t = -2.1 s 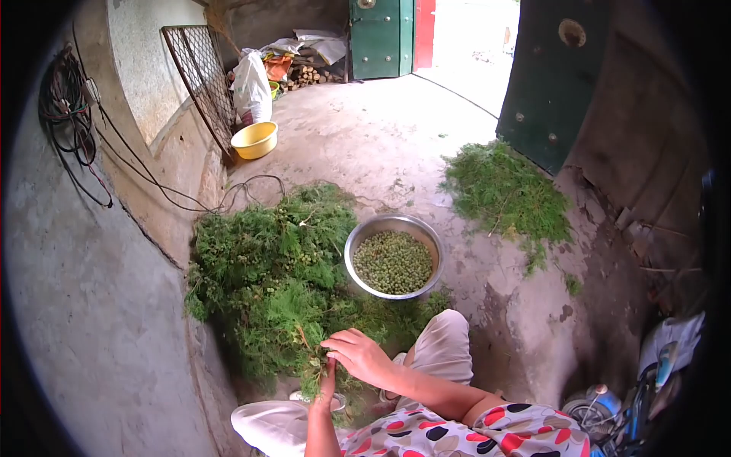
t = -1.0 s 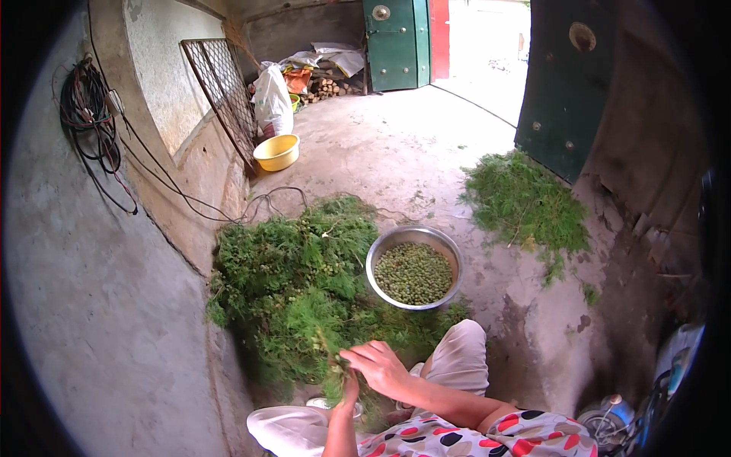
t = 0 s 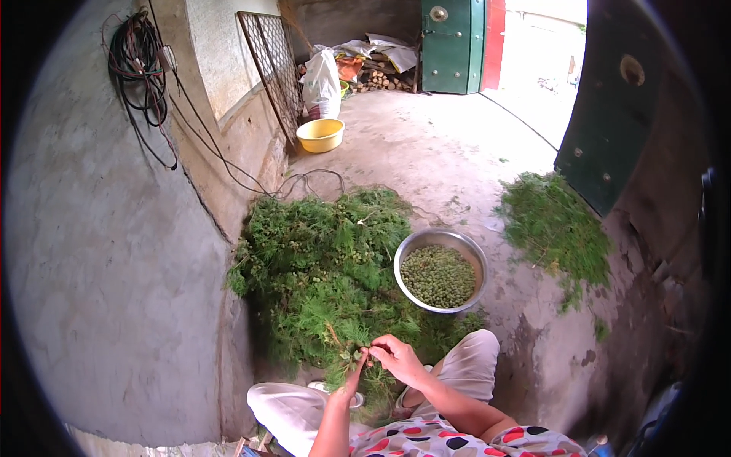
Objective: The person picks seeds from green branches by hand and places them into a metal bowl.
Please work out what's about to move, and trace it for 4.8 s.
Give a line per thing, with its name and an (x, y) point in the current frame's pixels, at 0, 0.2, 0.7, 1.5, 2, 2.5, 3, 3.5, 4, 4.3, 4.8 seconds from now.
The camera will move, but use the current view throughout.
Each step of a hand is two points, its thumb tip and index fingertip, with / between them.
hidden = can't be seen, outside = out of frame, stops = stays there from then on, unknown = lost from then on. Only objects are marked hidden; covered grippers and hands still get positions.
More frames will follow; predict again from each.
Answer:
green cypress branch: (340, 348) (340, 347) (330, 336) (342, 347) (332, 349) (333, 349) (339, 353) (337, 349) (331, 345) (341, 344) (344, 345)
left hand: (365, 350)/(366, 352) (370, 353)/(366, 348) (352, 345)/(352, 341) (367, 349)/(367, 349) (349, 351)/(346, 346) (358, 355)/(353, 350) (362, 358)/(357, 347) (357, 358)/(348, 331) (346, 364)/(337, 333) (355, 358)/(346, 335) (355, 354)/(345, 336)
right hand: (374, 350)/(373, 345) (374, 348)/(378, 344) (372, 360)/(377, 353) (379, 345)/(375, 339) (464, 267)/(464, 256) (363, 353)/(364, 341) (400, 317)/(396, 309) (393, 339)/(390, 333) (377, 356)/(367, 343) stops

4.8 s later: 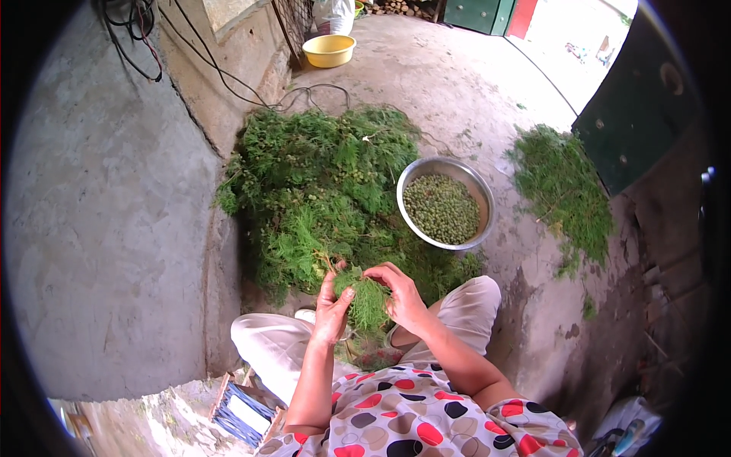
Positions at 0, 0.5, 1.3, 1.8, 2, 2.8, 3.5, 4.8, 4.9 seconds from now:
left hand: (351, 288)/(342, 266) (360, 287)/(354, 274) (356, 295)/(351, 281) (362, 296)/(361, 286) (363, 295)/(361, 286) (357, 293)/(348, 286) (359, 297)/(346, 285) (348, 283)/(342, 274) (349, 285)/(344, 275)
right hand: (374, 292)/(369, 274) (389, 278)/(383, 262) (461, 216)/(453, 208) (372, 294)/(372, 281) (372, 290)/(368, 282) (412, 277)/(406, 264) (376, 297)/(369, 284) (375, 294)/(362, 272) (373, 295)/(362, 273)

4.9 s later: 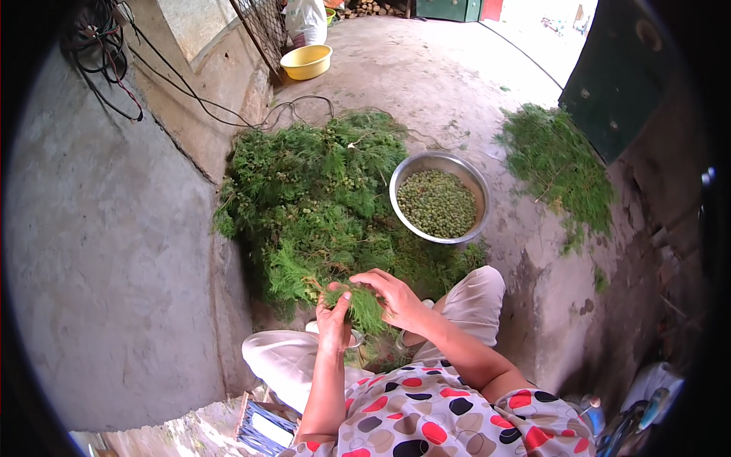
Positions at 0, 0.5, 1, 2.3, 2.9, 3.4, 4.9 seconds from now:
green cypress branch: (331, 292) (331, 296) (332, 297) (329, 293) (329, 291) (333, 275) (332, 283)
left hand: (347, 294)/(341, 284) (352, 296)/(352, 290) (340, 293)/(340, 288) (348, 296)/(343, 280) (358, 308)/(346, 272) (360, 308)/(348, 283) (328, 285)/(340, 287)
right hand: (370, 301)/(355, 281) (370, 296)/(360, 281) (416, 254)/(412, 233) (455, 216)/(458, 198) (360, 311)/(356, 287) (369, 286)/(366, 277) (369, 281)/(364, 272)

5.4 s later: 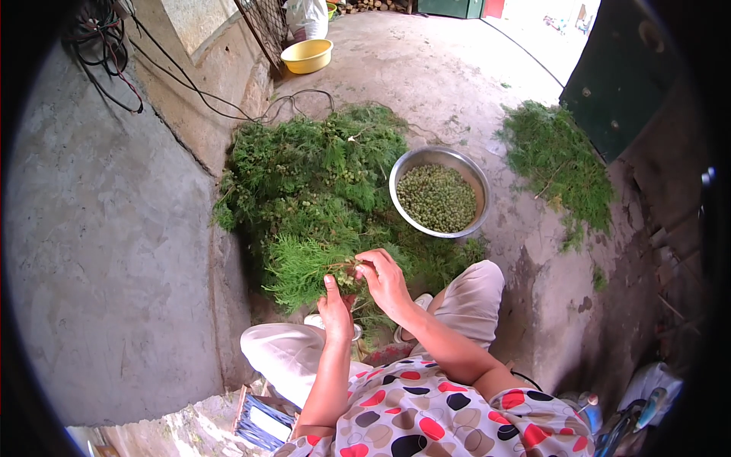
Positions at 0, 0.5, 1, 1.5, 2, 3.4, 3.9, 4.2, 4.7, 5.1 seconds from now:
left hand: (324, 275)/(340, 274) (324, 275)/(340, 268) (350, 284)/(341, 269) (350, 286)/(346, 276) (360, 286)/(358, 276) (348, 286)/(342, 269) (354, 292)/(348, 277) (359, 286)/(351, 277) (348, 289)/(343, 280) (329, 281)/(341, 268)
right hand: (365, 266)/(362, 258) (389, 249)/(381, 232) (363, 282)/(357, 271) (362, 285)/(357, 274) (371, 284)/(364, 279) (390, 260)/(378, 239) (369, 280)/(365, 267) (368, 283)/(364, 271) (381, 259)/(379, 247) (449, 192)/(445, 176)

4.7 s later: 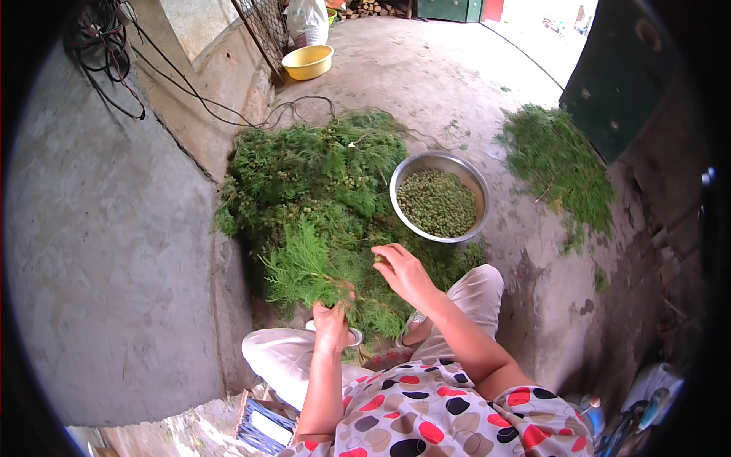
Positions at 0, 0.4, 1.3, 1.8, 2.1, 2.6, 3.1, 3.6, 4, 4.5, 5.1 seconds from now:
green cypress branch: (331, 281) (332, 275) (323, 284) (326, 284) (323, 283) (329, 278) (326, 284) (326, 290) (347, 297) (360, 303) (336, 304)
left hand: (348, 294)/(343, 285) (329, 286)/(341, 274) (340, 284)/(346, 272) (344, 285)/(347, 277) (331, 281)/(342, 277) (320, 282)/(333, 270) (331, 283)/(343, 274) (342, 285)/(337, 271) (355, 291)/(347, 280) (358, 293)/(341, 274) (315, 289)/(307, 280)
right hand: (381, 264)/(379, 253) (447, 198)/(443, 182) (357, 288)/(356, 278) (365, 289)/(359, 281) (363, 308)/(354, 305) (454, 204)/(450, 184) (353, 299)/(352, 280) (356, 281)/(355, 274) (363, 277)/(358, 271) (357, 279)/(361, 277) (384, 252)/(385, 243)

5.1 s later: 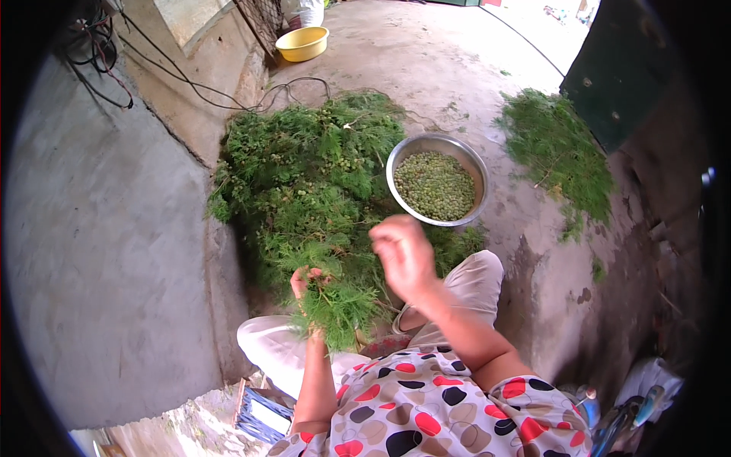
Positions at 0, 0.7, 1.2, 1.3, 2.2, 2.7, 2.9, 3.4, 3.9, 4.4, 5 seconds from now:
green cypress branch: (331, 291) (349, 288) (338, 289) (326, 289) (324, 259) (313, 269) (321, 267) (329, 262) (347, 246) (363, 247) hidden
left hand: (310, 276)/(301, 267) (330, 277)/(336, 270) (322, 278)/(323, 271) (314, 278)/(310, 270) (251, 251)/(249, 243) (258, 259)/(265, 252) (271, 266)/(285, 268) (264, 267)/(283, 260) (292, 277)/(291, 270) (344, 257)/(333, 236) (317, 265)/(322, 261)
right hand: (381, 239)/(381, 230) (350, 270)/(349, 263) (356, 283)/(352, 276) (377, 264)/(372, 256) (364, 297)/(368, 273) (382, 256)/(369, 263) (363, 265)/(349, 270) (377, 240)/(374, 237) (388, 224)/(388, 213) (347, 274)/(346, 260) (361, 275)/(363, 246)

